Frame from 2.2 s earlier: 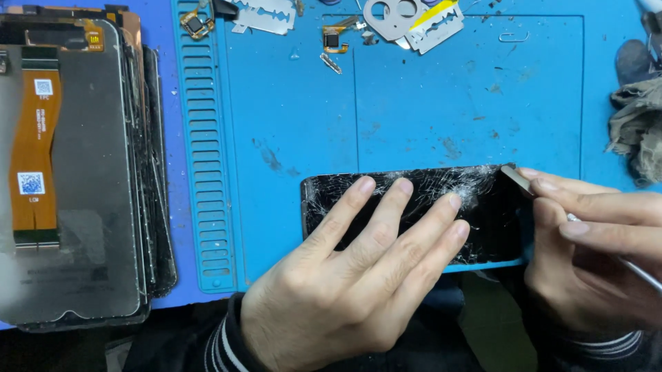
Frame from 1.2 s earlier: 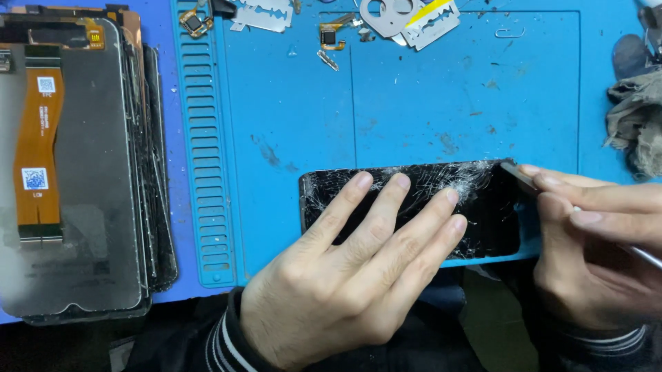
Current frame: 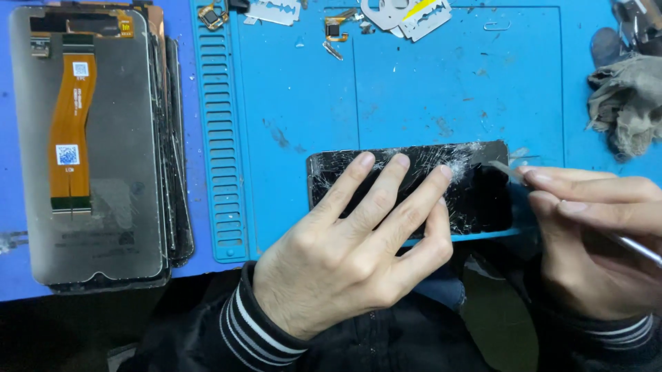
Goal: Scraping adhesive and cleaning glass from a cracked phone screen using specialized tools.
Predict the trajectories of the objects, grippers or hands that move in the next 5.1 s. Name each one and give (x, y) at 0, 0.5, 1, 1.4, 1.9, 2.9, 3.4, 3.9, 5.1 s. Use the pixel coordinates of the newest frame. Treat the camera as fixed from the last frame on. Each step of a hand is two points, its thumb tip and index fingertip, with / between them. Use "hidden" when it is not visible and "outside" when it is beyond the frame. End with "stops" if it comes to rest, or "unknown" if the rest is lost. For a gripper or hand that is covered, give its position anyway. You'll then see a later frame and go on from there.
metal scraper knife: (584, 218) (658, 203) outside outside (632, 184) (567, 185) (566, 193) (562, 206) (568, 212)
left hand: (433, 212)/(433, 214) (470, 256)/(460, 248) (465, 244)/(474, 234) (477, 250)/(475, 250) (438, 248)/(445, 240) (433, 222)/(429, 222) (431, 224)/(427, 222) (430, 225)/(425, 224) (426, 227)/(425, 233)
right hand: (542, 175)/(545, 201) (611, 150)/(599, 175) (643, 142)/(610, 179) (619, 158)/outside (555, 162)/(625, 158) (532, 154)/(548, 184) (527, 159)/(524, 183) (516, 162)/(510, 179) (516, 169)/(518, 198)

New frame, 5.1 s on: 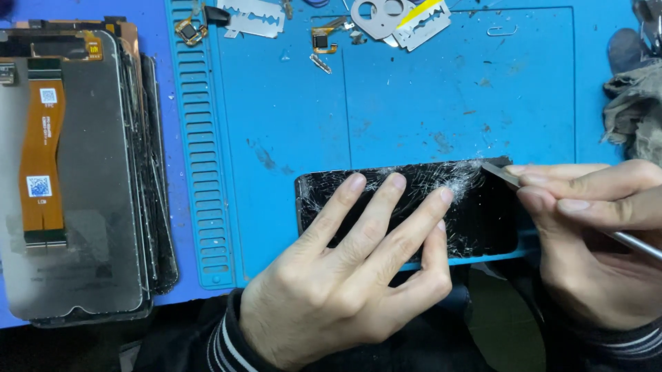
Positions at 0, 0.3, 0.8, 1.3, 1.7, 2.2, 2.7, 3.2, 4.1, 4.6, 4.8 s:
metal scraper knife: (588, 219) (591, 216) (583, 232) (610, 246) (626, 268) (589, 242) (577, 238) (573, 236) (574, 255) (565, 250) (568, 246)
left hand: (433, 238)/(432, 244) (437, 240)/(435, 247) (446, 239)/(452, 213) (453, 243)/(477, 213) (463, 264)/(466, 263) (430, 253)/(434, 251) (430, 242)/(428, 247) (425, 237)/(424, 245) (434, 242)/(427, 252) stops
right hand: (529, 173)/(532, 203) (536, 169)/(537, 204) (524, 207)/(548, 230) (533, 208)/(564, 235) (542, 207)/(574, 257) (515, 187)/(538, 232) (514, 182)/(509, 199) (512, 181)/(507, 202) (515, 211)/(497, 195) (504, 189)/(514, 228) (500, 193)/(518, 226)

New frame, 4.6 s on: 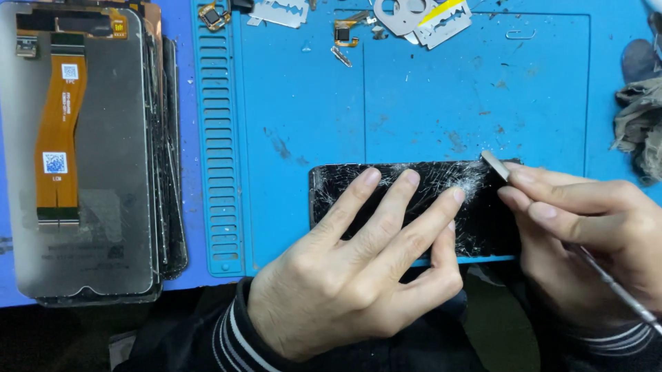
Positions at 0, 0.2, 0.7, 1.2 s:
right hand: (516, 186)/(524, 225) (513, 190)/(529, 223) (509, 209)/(516, 224) (512, 189)/(523, 234)

